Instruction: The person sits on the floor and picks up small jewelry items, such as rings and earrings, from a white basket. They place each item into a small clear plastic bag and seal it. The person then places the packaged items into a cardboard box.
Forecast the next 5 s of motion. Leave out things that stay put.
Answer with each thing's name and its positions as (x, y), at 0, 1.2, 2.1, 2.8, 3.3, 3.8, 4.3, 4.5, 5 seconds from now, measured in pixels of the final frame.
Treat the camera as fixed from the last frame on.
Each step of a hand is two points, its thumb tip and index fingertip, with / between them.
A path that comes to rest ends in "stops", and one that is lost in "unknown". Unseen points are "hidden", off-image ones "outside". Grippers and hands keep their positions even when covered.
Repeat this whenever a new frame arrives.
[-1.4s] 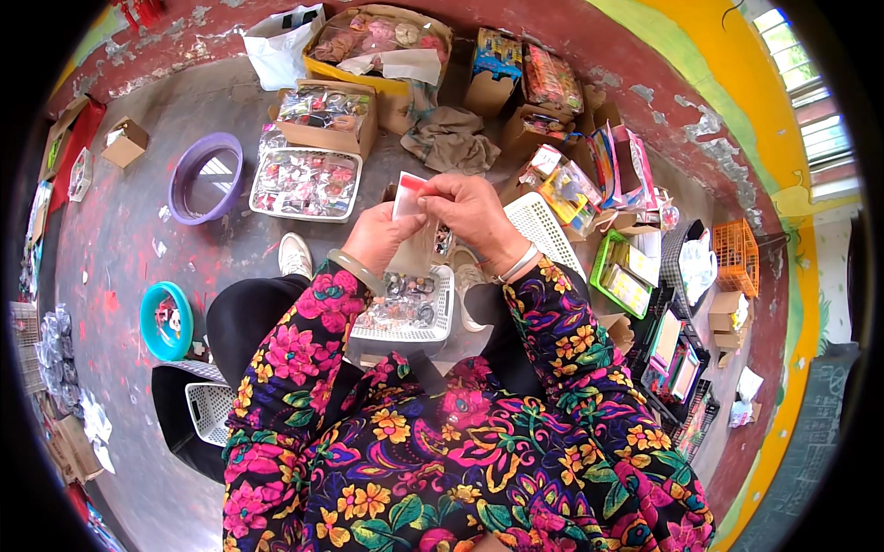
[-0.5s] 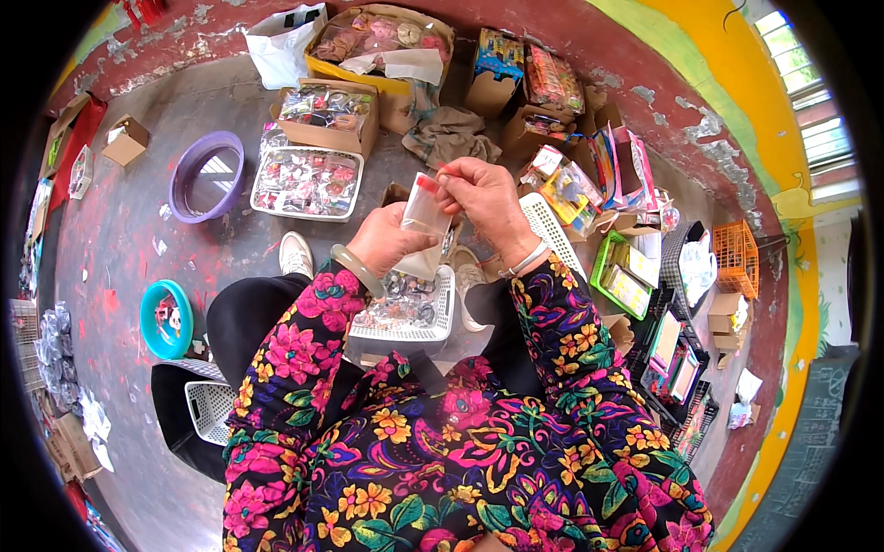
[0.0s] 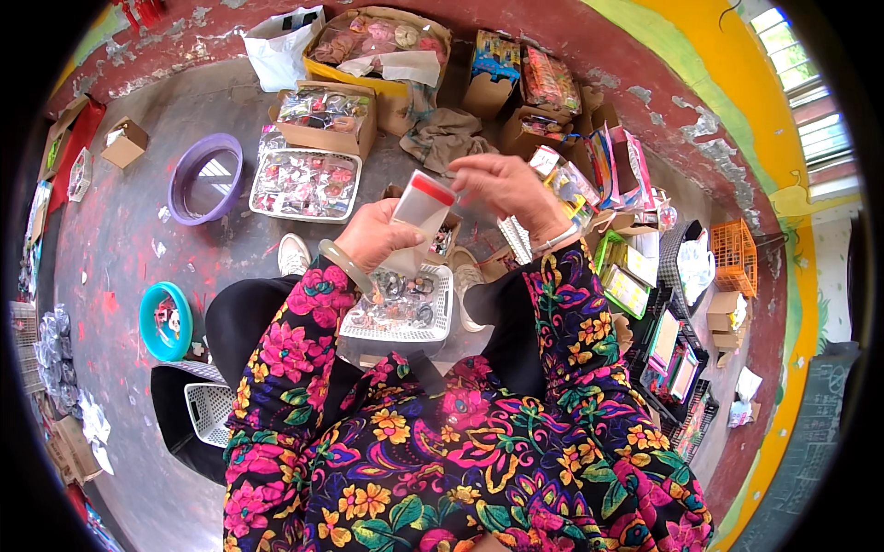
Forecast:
small clear plastic bag with red strip: (423, 210) (416, 223) (412, 234) (417, 212) (412, 204) (417, 176) (390, 171) (396, 173) (429, 211)
empty white plastic basket: (519, 240) (536, 246) (560, 240) (496, 242) stops
left hand: (423, 238)/(426, 216) (415, 216)/(420, 217) (409, 220)/(410, 222) (410, 200)/(415, 200) (409, 193)/(406, 178) (414, 185)/(416, 179) (416, 208)/(417, 165) (419, 211)/(424, 165) (428, 222)/(424, 208)
right hand: (462, 174)/(455, 172) (576, 272)/(579, 284) (578, 292)/(575, 295) (575, 176)/(562, 175) (421, 192)/(417, 196) (433, 168)/(427, 161) (440, 161)/(431, 172) (440, 162)/(432, 173) (434, 207)/(431, 203)

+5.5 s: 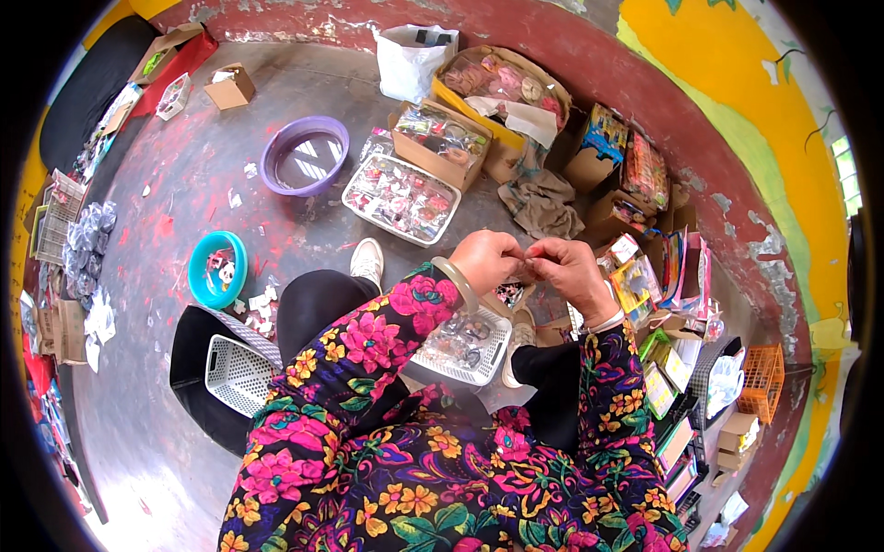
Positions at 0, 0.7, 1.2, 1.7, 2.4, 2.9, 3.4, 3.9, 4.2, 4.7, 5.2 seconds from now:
small clear plastic bag with red strip: (526, 269) (526, 237) (526, 252) (530, 252) (530, 259) (527, 253) (523, 265) (523, 266) (525, 274) (529, 283) (529, 284)
left hand: (518, 264)/(516, 261) (514, 243)/(508, 246) (509, 261)/(514, 248) (522, 255)/(526, 220) (522, 254)/(519, 256) (516, 253)/(516, 252) (516, 264)/(520, 253) (514, 261)/(521, 258) (517, 273)/(526, 268) (532, 277)/(540, 270) (534, 264)/(542, 265)
right hand: (532, 262)/(530, 262) (546, 227)/(539, 246) (535, 238)/(524, 248) (544, 245)/(540, 237) (541, 248)/(534, 243) (536, 252)/(533, 243) (530, 259)/(535, 254) (531, 258)/(531, 256) (525, 266)/(527, 247) (528, 278)/(521, 247) (524, 279)/(515, 255)

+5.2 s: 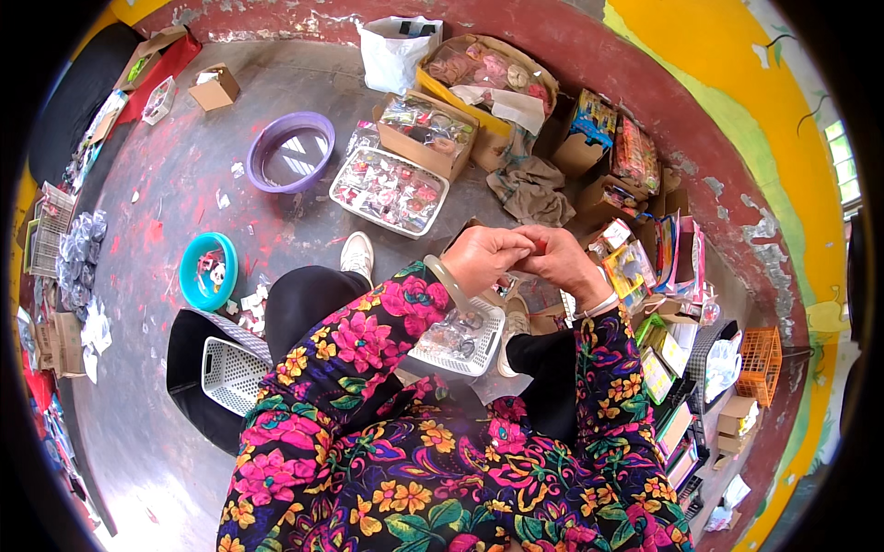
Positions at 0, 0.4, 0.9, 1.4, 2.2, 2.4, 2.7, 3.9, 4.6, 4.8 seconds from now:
small clear plastic bag with red strip: (519, 272) (524, 265) (529, 246) (510, 245) (503, 251) (503, 250) (504, 251) (476, 220) (487, 227) (486, 227)
left hand: (524, 252)/(532, 252) (530, 256)/(536, 257) (524, 244)/(530, 244) (516, 244)/(510, 234) (497, 243)/(499, 235) (493, 242)/(495, 236) (501, 240)/(498, 236) (468, 208)/(476, 206) (476, 214)/(487, 215) (474, 215)/(485, 216)
right hand: (514, 267)/(504, 244) (519, 277)/(511, 256) (525, 251)/(527, 246) (515, 248)/(518, 246) (513, 242)/(512, 236) (511, 245)/(510, 240) (517, 242)/(516, 235) (482, 258)/(483, 258) (491, 270)/(493, 269) (484, 268)/(489, 262)

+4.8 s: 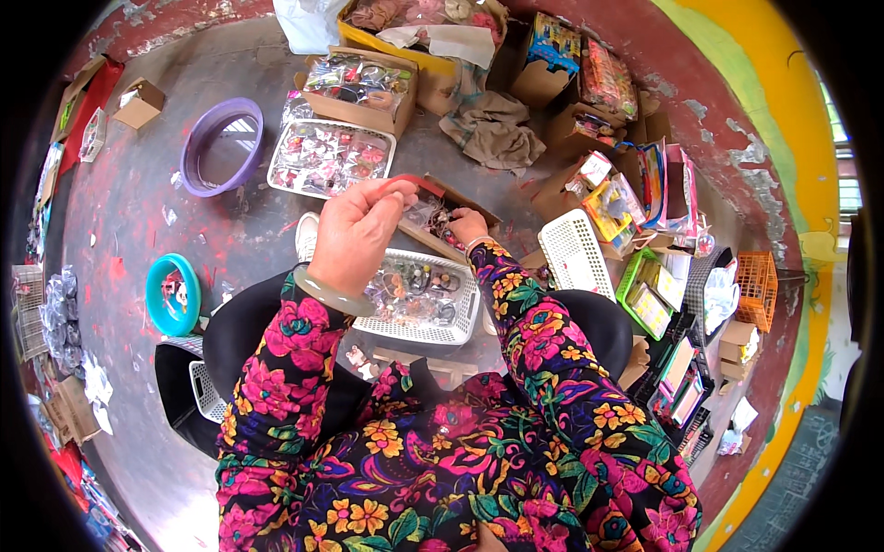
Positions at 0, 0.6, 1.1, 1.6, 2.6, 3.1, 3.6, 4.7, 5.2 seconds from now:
small clear plastic bag with red strip: (416, 204) (406, 196) (410, 189) (418, 186) (415, 187) (418, 187) (451, 226) (437, 223) (416, 212)
black hair tie: hidden hidden hidden hidden hidden (471, 221) (478, 176) (470, 180) (463, 200)
left hand: (396, 193)/(412, 189) (388, 184)/(402, 182) (398, 180)/(409, 177) (402, 176)/(412, 174) (401, 179)/(411, 176) (403, 181)/(413, 180) (438, 223)/(459, 224) (441, 216)/(456, 222) (407, 190)/(435, 188)
right hand: (446, 223)/(451, 215) (452, 208)/(452, 210) (469, 198)/(465, 193) (468, 206)/(466, 201) (474, 218)/(468, 211) (477, 213)/(472, 206) (490, 162)/(487, 158) (484, 160)/(472, 158) (468, 191)/(463, 193)

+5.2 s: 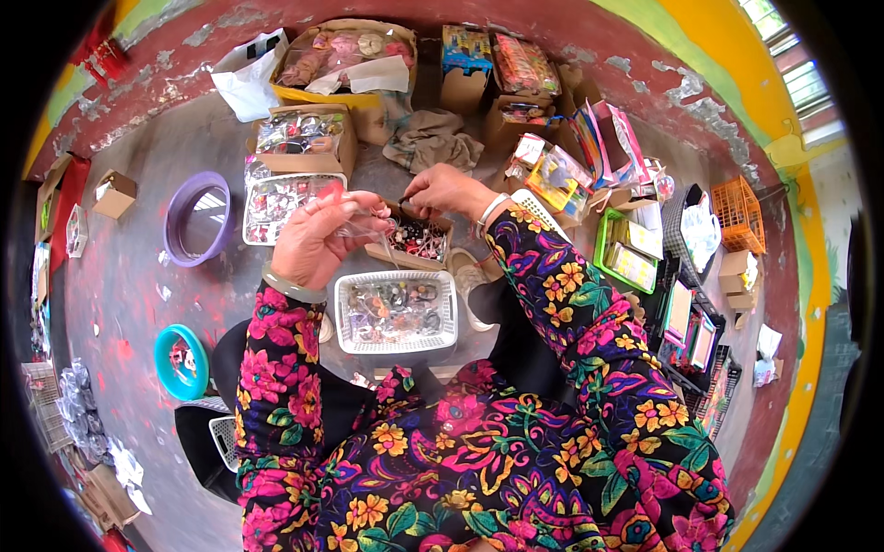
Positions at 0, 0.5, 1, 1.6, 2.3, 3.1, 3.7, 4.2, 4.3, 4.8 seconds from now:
small clear plastic bag with red strip: (359, 221) (352, 218) (349, 213) (357, 215) (375, 222) (383, 228) stops
pink hair tie with charm: hidden (372, 186) (383, 184) (374, 190) (396, 177) (382, 221) (394, 224) (397, 218) (397, 220) (394, 226)
left hand: (346, 204)/(370, 198) (345, 202)/(366, 196) (343, 197)/(364, 189) (357, 208)/(374, 203) (370, 212)/(385, 208) (376, 213)/(385, 225) (394, 223)/(402, 224) (396, 225)/(403, 217) (398, 226)/(405, 217) (383, 209)/(399, 213)
right hand: (412, 199)/(409, 202) (375, 201)/(361, 205) (390, 172)/(378, 180) (389, 182)/(381, 192) (397, 173)/(387, 170) (390, 210)/(383, 199) (403, 218)/(390, 212) (410, 197)/(398, 182) (408, 199)/(395, 185) (403, 200)/(390, 184)

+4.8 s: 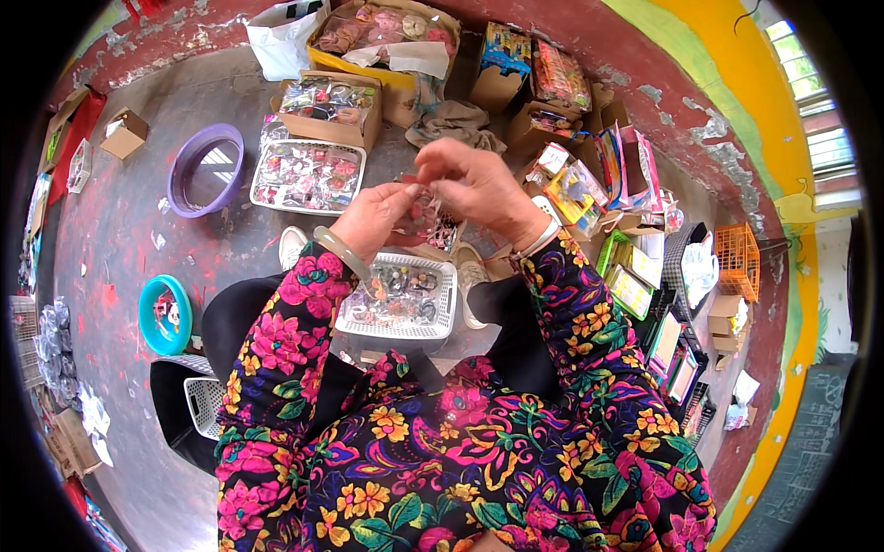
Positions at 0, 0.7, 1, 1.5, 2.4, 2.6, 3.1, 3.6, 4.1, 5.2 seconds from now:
small clear plastic bag with red strip: (414, 207) (403, 198) (407, 195) (402, 195) (407, 175) (407, 178) (406, 195) (411, 207) (415, 196) (388, 198)
pink hair tie with charm: (423, 207) (407, 204) (407, 202) (402, 204) (404, 187) (403, 191) (407, 194) (410, 197) (414, 199) (389, 202)
left hand: (413, 188)/(427, 195) (393, 166)/(414, 163) (399, 166)/(422, 163) (392, 165)/(414, 163) (392, 165)/(406, 157) (392, 164)/(405, 158) (399, 168)/(417, 164) (413, 190)/(418, 179) (409, 182)/(422, 175) (382, 173)/(395, 171)
right hand: (438, 182)/(428, 164) (429, 187)/(428, 172) (421, 200)/(420, 182) (416, 190)/(413, 164) (430, 160)/(421, 165) (430, 161)/(424, 168) (421, 171)/(417, 162) (420, 185)/(422, 181) (432, 168)/(431, 166) (506, 129)/(506, 131)

